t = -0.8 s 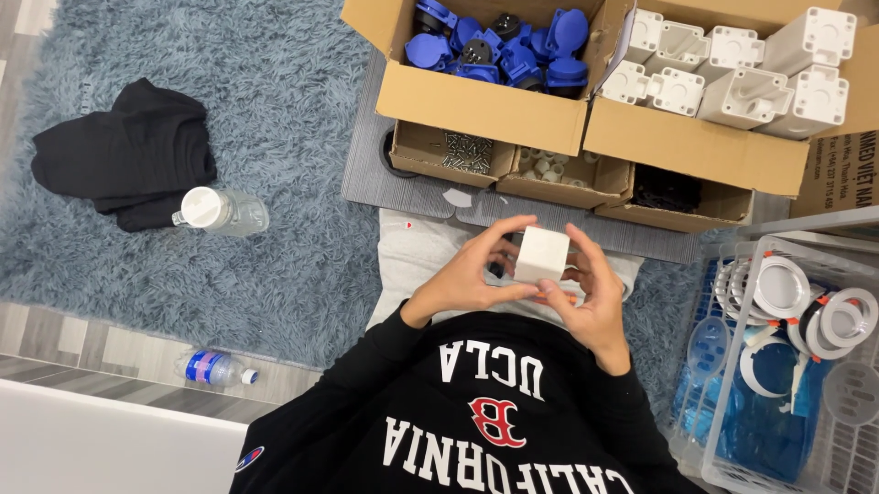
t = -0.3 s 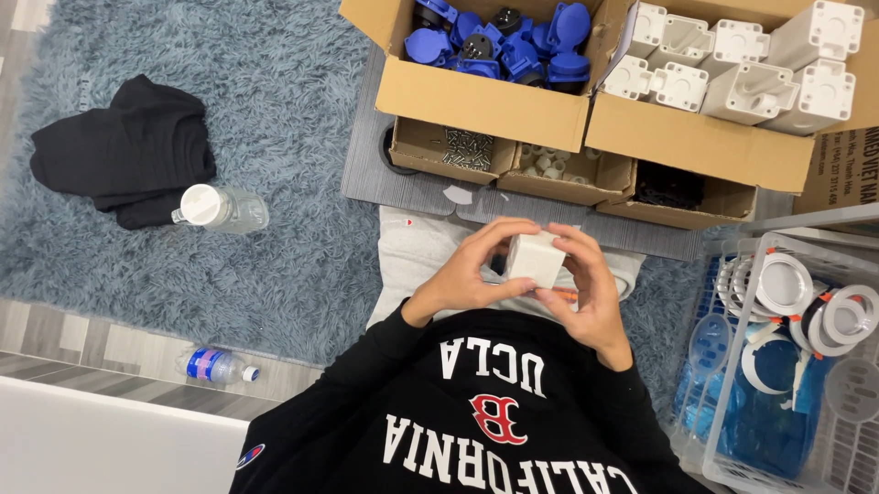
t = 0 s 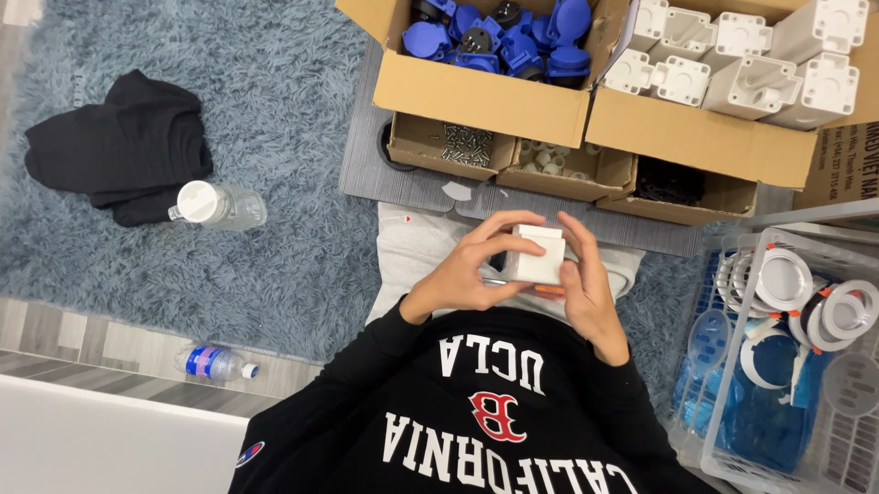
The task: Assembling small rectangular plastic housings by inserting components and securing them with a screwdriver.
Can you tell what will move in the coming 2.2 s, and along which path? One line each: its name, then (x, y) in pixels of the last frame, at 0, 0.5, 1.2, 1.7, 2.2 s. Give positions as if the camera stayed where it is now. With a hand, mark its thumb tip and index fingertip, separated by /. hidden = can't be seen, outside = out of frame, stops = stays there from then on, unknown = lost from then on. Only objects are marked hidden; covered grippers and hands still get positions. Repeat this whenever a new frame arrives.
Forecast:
left hand: (533, 284)/(544, 249) (519, 250)/(533, 220) (535, 270)/(535, 211) (542, 275)/(527, 206) (532, 266)/(530, 210)
right hand: (565, 261)/(560, 216) (535, 282)/(552, 229) (548, 261)/(563, 212) (525, 284)/(549, 224) (532, 268)/(553, 215)

